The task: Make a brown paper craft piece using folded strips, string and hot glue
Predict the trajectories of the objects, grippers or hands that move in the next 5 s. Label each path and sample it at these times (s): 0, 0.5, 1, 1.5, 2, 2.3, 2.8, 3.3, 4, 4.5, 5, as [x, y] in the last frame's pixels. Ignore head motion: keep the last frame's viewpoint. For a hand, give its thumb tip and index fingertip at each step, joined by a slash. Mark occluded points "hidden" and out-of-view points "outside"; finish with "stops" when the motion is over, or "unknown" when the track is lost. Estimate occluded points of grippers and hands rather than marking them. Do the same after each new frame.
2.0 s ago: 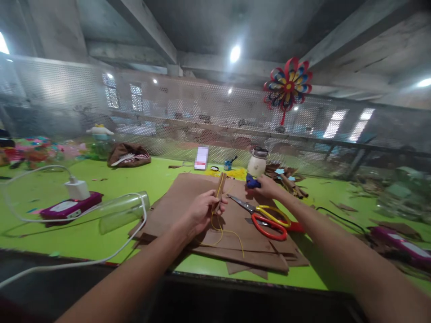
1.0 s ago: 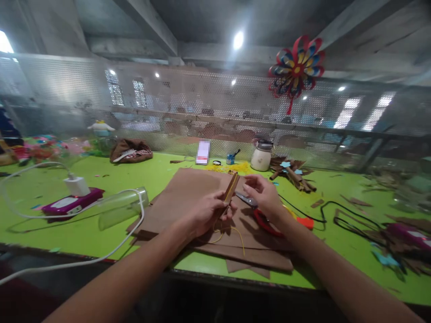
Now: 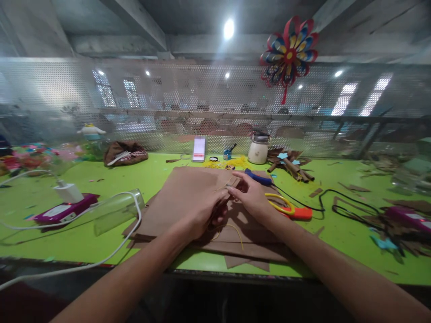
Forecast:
folded brown paper strips with yellow string: [229, 194] [230, 195] [231, 194] [231, 195] [232, 194] [229, 195] [227, 212] [225, 210] [226, 210] [228, 211] [232, 212]
left hand: [228, 196]/[231, 202] [231, 197]/[232, 205] [233, 199]/[232, 206] [232, 199]/[231, 207] [232, 201]/[231, 206] [233, 201]/[233, 202] [234, 201]/[234, 205] [233, 203]/[235, 205] [233, 203]/[235, 204] [235, 204]/[234, 207] [237, 207]/[240, 212]
right hand: [229, 189]/[231, 173] [232, 185]/[231, 179] [236, 181]/[233, 179] [232, 189]/[231, 175] [242, 175]/[237, 176] [232, 192]/[231, 173] [234, 190]/[231, 176] [229, 193]/[229, 175] [231, 191]/[229, 179] [233, 185]/[231, 174] [237, 183]/[234, 175]

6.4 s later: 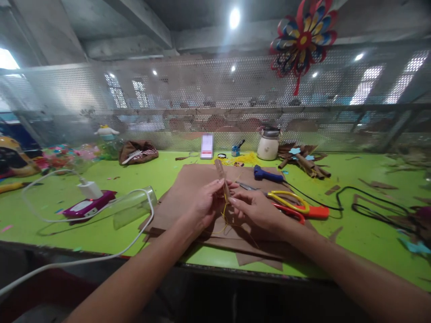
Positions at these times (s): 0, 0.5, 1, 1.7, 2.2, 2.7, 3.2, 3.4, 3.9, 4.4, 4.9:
folded brown paper strips with yellow string: [223, 181] [219, 186] [222, 192] [221, 185] [225, 190] [225, 192] [225, 196] [225, 196] [228, 195] stops
blue hot glue gun: [268, 175] [268, 175] [260, 175] [270, 169] [257, 185] [255, 186] [256, 189] [255, 192] [258, 185] [258, 184] [255, 190]
left hand: [224, 182]/[230, 184] [222, 182]/[227, 184] [223, 186]/[228, 188] [221, 184]/[228, 187] [228, 188]/[231, 190] [229, 191]/[232, 193] [230, 193]/[234, 193] [230, 194]/[233, 196] [230, 195]/[234, 196] [229, 195]/[234, 196] [229, 194]/[233, 193]
right hand: [229, 201]/[231, 210] [241, 188]/[242, 194] [267, 181]/[263, 177] [274, 173]/[268, 183] [262, 190]/[264, 201] [258, 191]/[264, 201] [260, 194]/[264, 200] [259, 197]/[261, 203] [261, 191]/[268, 199] [259, 189]/[269, 199] [259, 194]/[264, 204]

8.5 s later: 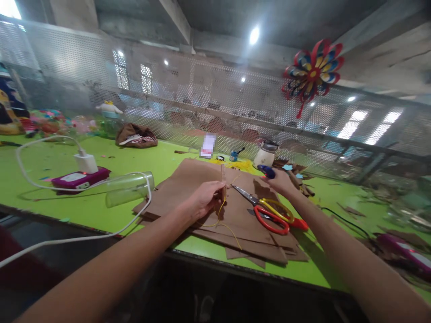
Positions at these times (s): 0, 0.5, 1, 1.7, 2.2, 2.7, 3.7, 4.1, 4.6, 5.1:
blue hot glue gun: [266, 170] [262, 178] [259, 184] stops
left hand: [226, 184]/[229, 189] [228, 183]/[231, 185] [228, 180]/[228, 182] [224, 177]/[220, 186] [229, 180]/[225, 184] [226, 181]/[221, 187] [227, 180]/[225, 183] stops
right hand: [260, 177]/[264, 177] [241, 180]/[240, 184] [224, 196]/[227, 205] [221, 199]/[225, 207] [222, 198]/[227, 208] [220, 200]/[225, 209] [224, 194]/[222, 201] [226, 191]/[225, 202] [231, 188]/[226, 200] [225, 198]/[224, 206]

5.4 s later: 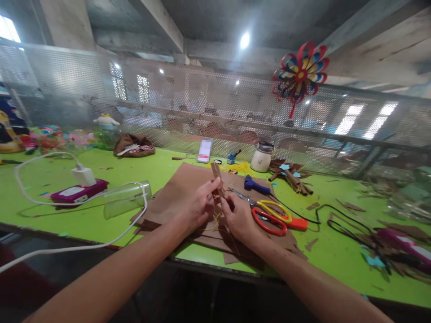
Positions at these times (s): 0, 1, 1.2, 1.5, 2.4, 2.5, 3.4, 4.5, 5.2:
folded brown paper strips with yellow string: [218, 181] [220, 179] [219, 179] [219, 181] [231, 178] [232, 176] [234, 171] [227, 184] [230, 191]
left hand: [221, 182]/[224, 185] [217, 186]/[227, 182] [223, 188]/[227, 183] [226, 191]/[227, 184] [209, 180]/[211, 178] [210, 176]/[209, 177] [220, 183]/[218, 180] [231, 194]/[228, 193] [229, 198]/[228, 197]
right hand: [222, 200]/[221, 206] [224, 200]/[223, 207] [224, 200]/[222, 205] [222, 202]/[220, 207] [232, 194]/[234, 203] [236, 191]/[237, 200] [234, 189]/[234, 195] [232, 188]/[231, 195] [256, 175]/[256, 179]

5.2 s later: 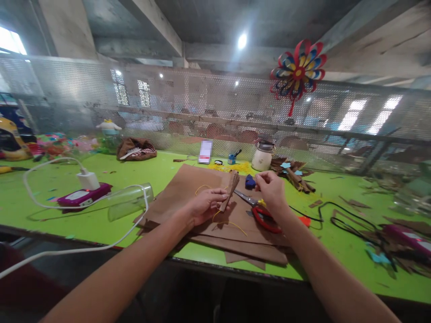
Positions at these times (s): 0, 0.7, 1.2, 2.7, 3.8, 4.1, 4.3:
folded brown paper strips with yellow string: [230, 191] [233, 200] [228, 191] [220, 182] [226, 179] [231, 182] [231, 182]
left hand: [229, 199]/[229, 197] [235, 203]/[232, 203] [229, 195]/[228, 198] [222, 184]/[222, 188] [227, 191]/[232, 191] [229, 194]/[235, 193] [229, 196]/[235, 194]
right hand: [256, 174]/[256, 178] [241, 184]/[243, 190] [252, 177]/[255, 192] [220, 207]/[220, 213] [242, 182]/[241, 190] [237, 184]/[235, 191] [236, 186]/[234, 191]

